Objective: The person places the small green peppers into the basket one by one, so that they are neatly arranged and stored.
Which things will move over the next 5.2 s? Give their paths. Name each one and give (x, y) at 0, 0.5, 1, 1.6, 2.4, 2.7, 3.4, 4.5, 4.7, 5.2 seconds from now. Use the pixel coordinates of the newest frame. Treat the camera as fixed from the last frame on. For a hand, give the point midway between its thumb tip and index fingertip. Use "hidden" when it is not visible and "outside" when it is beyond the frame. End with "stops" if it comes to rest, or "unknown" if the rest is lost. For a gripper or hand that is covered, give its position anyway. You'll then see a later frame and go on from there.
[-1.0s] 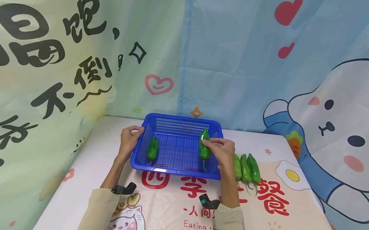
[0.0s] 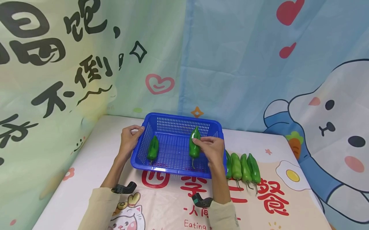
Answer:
small dark green pepper: (194, 144) (189, 144) (183, 143) (175, 145) (167, 148) (165, 148) (160, 150) stops
right hand: (201, 139) (196, 139) (190, 138) (182, 140) (175, 143) (172, 141) (165, 143) (168, 143) (171, 142) (177, 145)

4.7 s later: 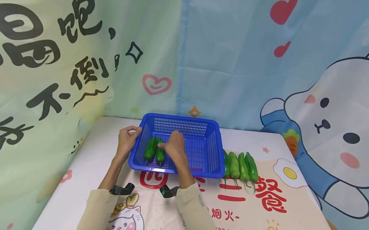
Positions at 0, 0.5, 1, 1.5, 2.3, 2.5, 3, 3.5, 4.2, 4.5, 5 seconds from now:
right hand: (169, 142) (174, 145) (186, 140) (197, 141) (209, 144) (214, 145) (231, 147) (255, 156) (264, 165) (261, 165) (257, 164)

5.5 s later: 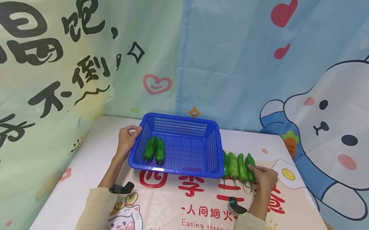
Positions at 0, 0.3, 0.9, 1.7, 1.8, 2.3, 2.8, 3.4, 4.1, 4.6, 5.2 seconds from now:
small dark green pepper: (251, 168) (252, 170) (255, 169) (249, 161) (248, 160) (244, 158) (241, 157) (237, 154) (230, 152) (227, 150) (219, 146)
right hand: (256, 165) (258, 166) (260, 164) (255, 156) (254, 155) (251, 153) (247, 153) (244, 151) (237, 149) (233, 147) (226, 144)

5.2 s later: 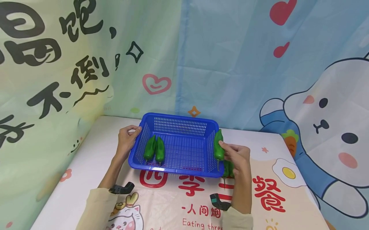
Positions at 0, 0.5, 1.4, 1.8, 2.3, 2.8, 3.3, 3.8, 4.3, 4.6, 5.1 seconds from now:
small dark green pepper: (219, 146) (208, 143) (199, 143) (195, 143) (188, 142) (183, 142) (180, 143) (177, 146) (175, 147) (172, 148) (170, 149)
right hand: (226, 143) (217, 140) (205, 140) (201, 141) (195, 140) (190, 139) (186, 141) (183, 143) (181, 144) (179, 143) (176, 142)

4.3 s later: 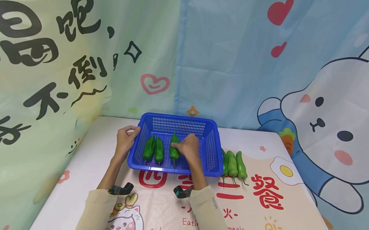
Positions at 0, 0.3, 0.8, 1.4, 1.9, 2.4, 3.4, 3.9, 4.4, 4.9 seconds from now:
small dark green pepper: (174, 147) (171, 148) (169, 149) stops
right hand: (180, 144) (178, 143) (174, 142) (172, 143) (172, 143) (173, 143) (181, 141) (185, 144) (192, 143) (198, 142)

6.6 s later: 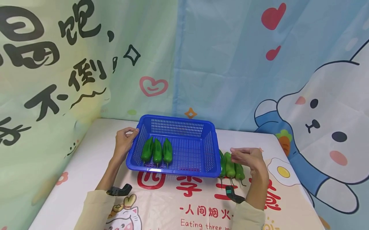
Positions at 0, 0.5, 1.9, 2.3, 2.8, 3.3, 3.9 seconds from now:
right hand: (236, 148) (246, 154) (243, 163) (243, 163) (241, 163) (243, 163) (247, 163)

